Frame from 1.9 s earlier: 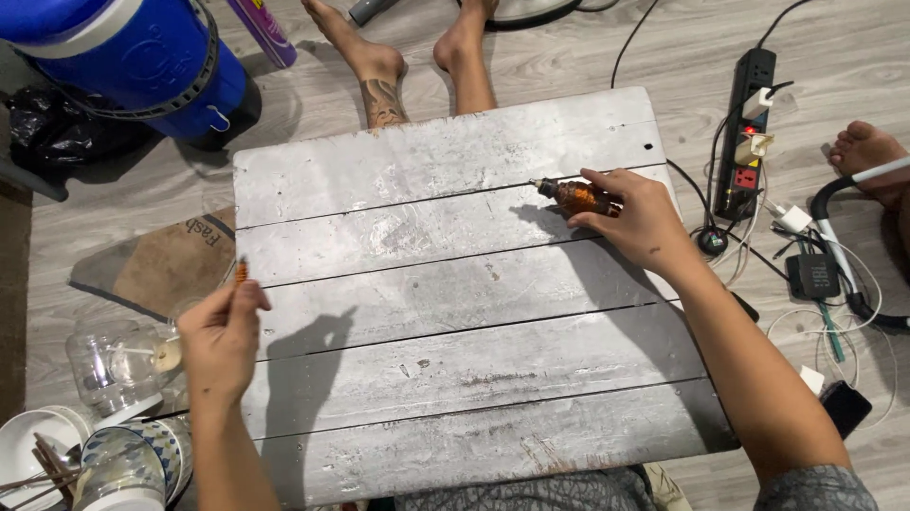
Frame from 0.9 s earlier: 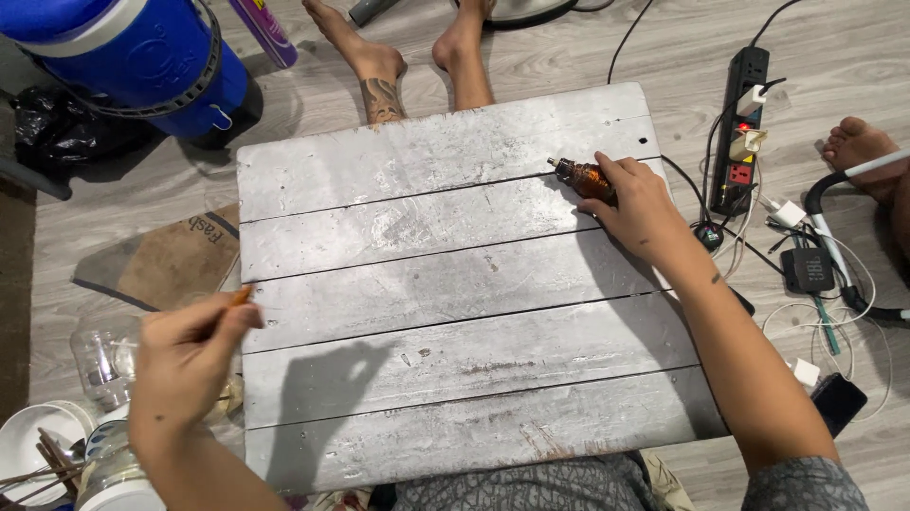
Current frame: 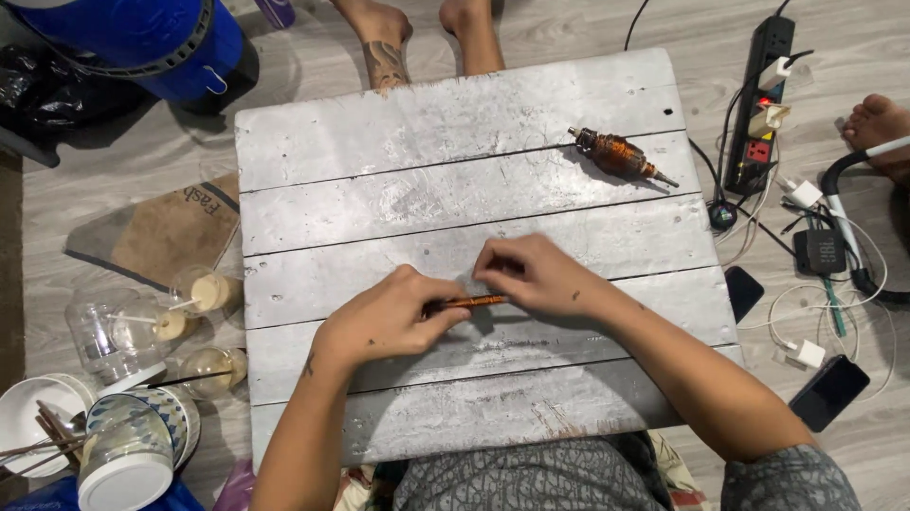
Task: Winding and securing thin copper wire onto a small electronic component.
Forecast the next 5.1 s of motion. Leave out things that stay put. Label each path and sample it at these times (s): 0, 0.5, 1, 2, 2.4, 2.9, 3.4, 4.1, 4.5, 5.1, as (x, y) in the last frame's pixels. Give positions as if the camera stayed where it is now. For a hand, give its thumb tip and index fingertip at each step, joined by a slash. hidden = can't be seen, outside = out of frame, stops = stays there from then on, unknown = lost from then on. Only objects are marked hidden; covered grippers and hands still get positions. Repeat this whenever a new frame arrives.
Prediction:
thin rod wrapped in copper wire: (452, 304) (441, 321) (443, 304) (426, 258) (437, 269) (455, 293) (439, 259) (452, 268) (448, 269) (439, 245)
left hand: (462, 313)/(463, 303) (444, 321)/(450, 319) (447, 322)/(455, 319) (434, 273)/(433, 287) (447, 285)/(444, 288) (463, 308)/(455, 313) (445, 268)/(446, 282) (457, 271)/(461, 276) (459, 279)/(461, 275) (467, 245)/(463, 238)
right hand: (480, 281)/(483, 279) (469, 273)/(474, 270) (464, 288)/(464, 281) (462, 290)/(462, 281) (469, 285)/(471, 276) (480, 268)/(482, 256) (476, 277)/(480, 269) (485, 271)/(487, 264) (481, 283)/(477, 272) (479, 265)/(472, 250)

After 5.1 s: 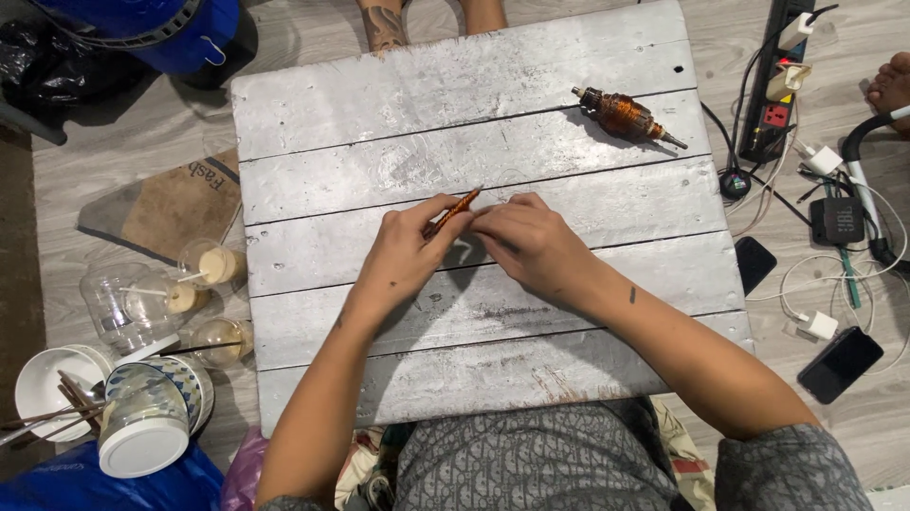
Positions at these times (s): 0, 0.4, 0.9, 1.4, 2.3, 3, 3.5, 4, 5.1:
thin rod wrapped in copper wire: (439, 223) (426, 202) (426, 199) (437, 197) (440, 199) (452, 204) stops
left hand: (468, 223)/(464, 215) (450, 201)/(457, 210) (449, 198)/(454, 208) (447, 184)/(458, 207) (450, 188)/(466, 203) (462, 195)/(474, 211) stops
right hand: (480, 243)/(473, 228) (564, 166)/(552, 131) (507, 198)/(497, 155) (506, 208)/(508, 126) (520, 193)/(496, 158) (528, 177)/(515, 177) (607, 110)/(596, 111) (612, 100)/(621, 80) (722, 34)/(665, 13)

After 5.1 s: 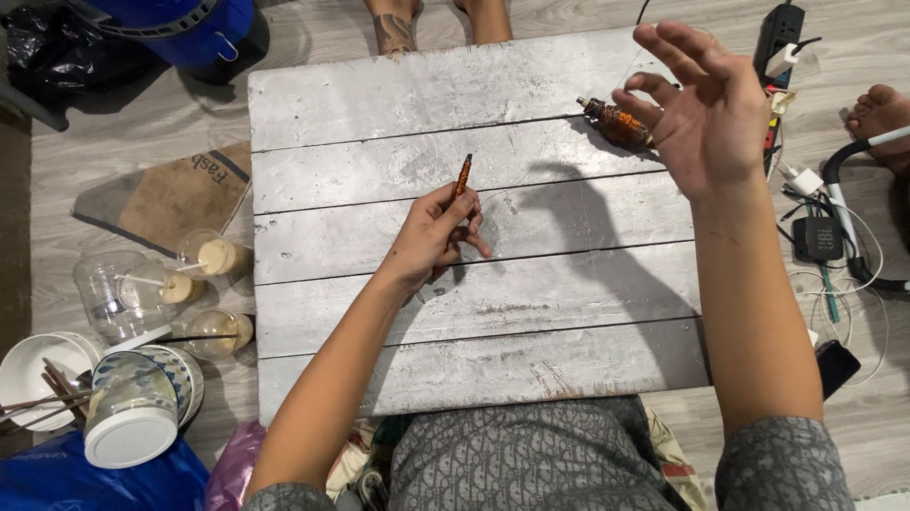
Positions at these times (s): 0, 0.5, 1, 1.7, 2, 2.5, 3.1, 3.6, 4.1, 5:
thin rod wrapped in copper wire: (458, 202) (460, 206) (456, 200) (427, 181) (407, 179) (386, 179) (379, 176) (370, 171) (368, 172) (379, 170)
left hand: (470, 193)/(477, 212) (475, 199)/(480, 221) (470, 198)/(475, 217) (442, 177)/(447, 196) (423, 166)/(428, 187) (399, 154)/(406, 172) (389, 148)/(398, 166) (379, 144)/(388, 161) (376, 144)/(387, 161) (389, 140)/(397, 159)
right hand: (718, 51)/(667, 30) (749, 17)/(733, 68) (549, 216)/(544, 184) (610, 231)/(600, 232) (607, 230)/(592, 209) (603, 223)/(608, 196) (613, 246)/(606, 250) (623, 211)/(617, 204) (611, 220)/(606, 211) (660, 198)/(663, 178)

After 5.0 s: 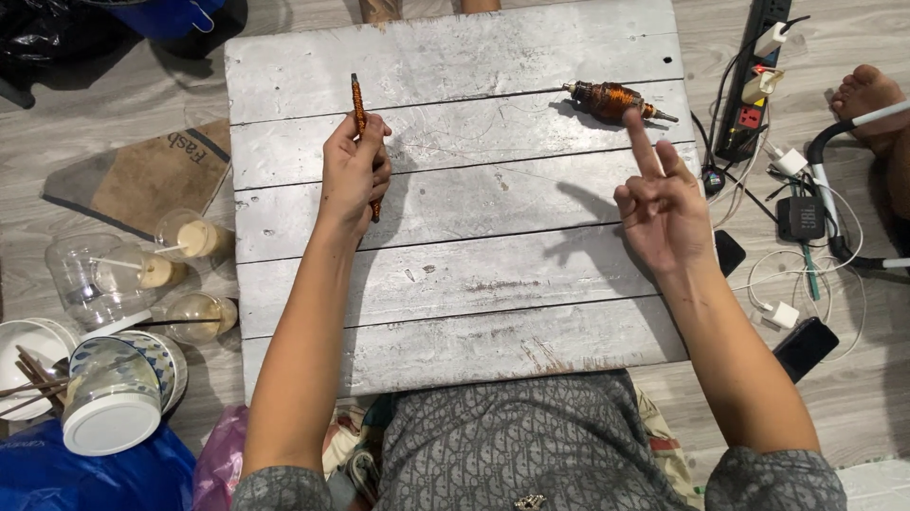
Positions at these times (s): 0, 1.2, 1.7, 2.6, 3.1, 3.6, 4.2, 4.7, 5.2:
thin rod wrapped in copper wire: (365, 146) (369, 145) (374, 145) (375, 145) (376, 145) (375, 144) (374, 144) (365, 145) (309, 140)
left hand: (376, 114)/(385, 135) (386, 114)/(391, 137) (390, 117)/(395, 139) (391, 116)/(395, 139) (393, 114)/(398, 138) (390, 114)/(395, 136) (392, 114)/(395, 136) (381, 106)/(385, 128) (319, 102)/(329, 126)
right hand: (653, 176)/(658, 155) (658, 158)/(652, 126) (672, 159)/(662, 190) (673, 156)/(662, 190) (663, 151)/(655, 130) (673, 157)/(663, 191) (683, 138)/(656, 163) (637, 212)/(655, 231) (611, 225)/(639, 256)

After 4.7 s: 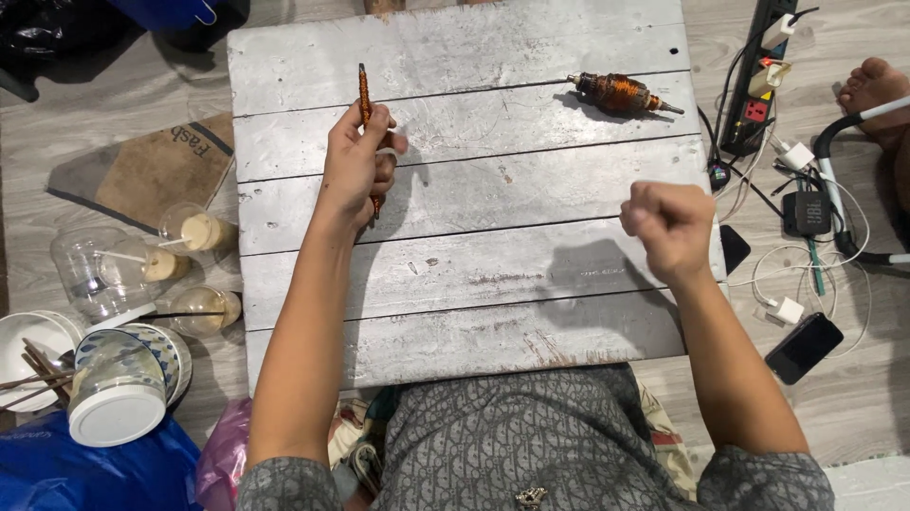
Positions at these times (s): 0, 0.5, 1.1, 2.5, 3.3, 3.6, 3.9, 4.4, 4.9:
thin rod wrapped in copper wire: (367, 142) (312, 137) (206, 132) (461, 239) (425, 199) (442, 250) (425, 190) (425, 213) (448, 243)
left hand: (383, 103)/(387, 125) (321, 99)/(332, 124) (178, 84)/(210, 116) (476, 243)/(477, 235) (449, 209)/(447, 214) (452, 249)/(453, 254) (439, 211)/(440, 219) (444, 224)/(443, 232) (454, 241)/(452, 248)
right hand: (640, 207)/(659, 226) (614, 221)/(643, 252) (613, 223)/(630, 231) (496, 201)/(495, 198) (475, 224)/(482, 221) (476, 213)/(479, 214) (473, 230)/(477, 227) (473, 225)/(476, 226) (477, 213)/(486, 215)

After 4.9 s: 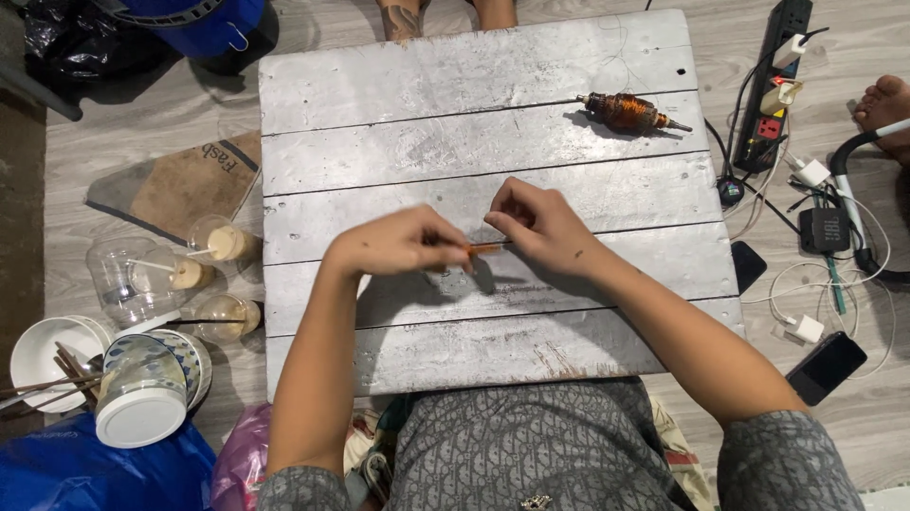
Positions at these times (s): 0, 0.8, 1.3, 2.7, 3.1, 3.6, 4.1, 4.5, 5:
thin rod wrapped in copper wire: (461, 250) (459, 248) (461, 257) (432, 192) (432, 188) (440, 197) (451, 206) (447, 208) (445, 215)
left hand: (466, 248)/(465, 255) (468, 248)/(470, 252) (473, 255)/(470, 262) (464, 189)/(453, 200) (459, 190)/(454, 193) (465, 196)/(466, 198) (470, 212)/(468, 210) (466, 221)/(467, 211) (459, 225)/(463, 219)
right hand: (489, 222)/(498, 224) (491, 221)/(495, 219) (491, 224)/(498, 219) (538, 481)/(510, 466) (477, 213)/(479, 188) (465, 224)/(465, 216) (478, 226)/(471, 225) (481, 223)/(482, 214) (482, 221)/(482, 215)

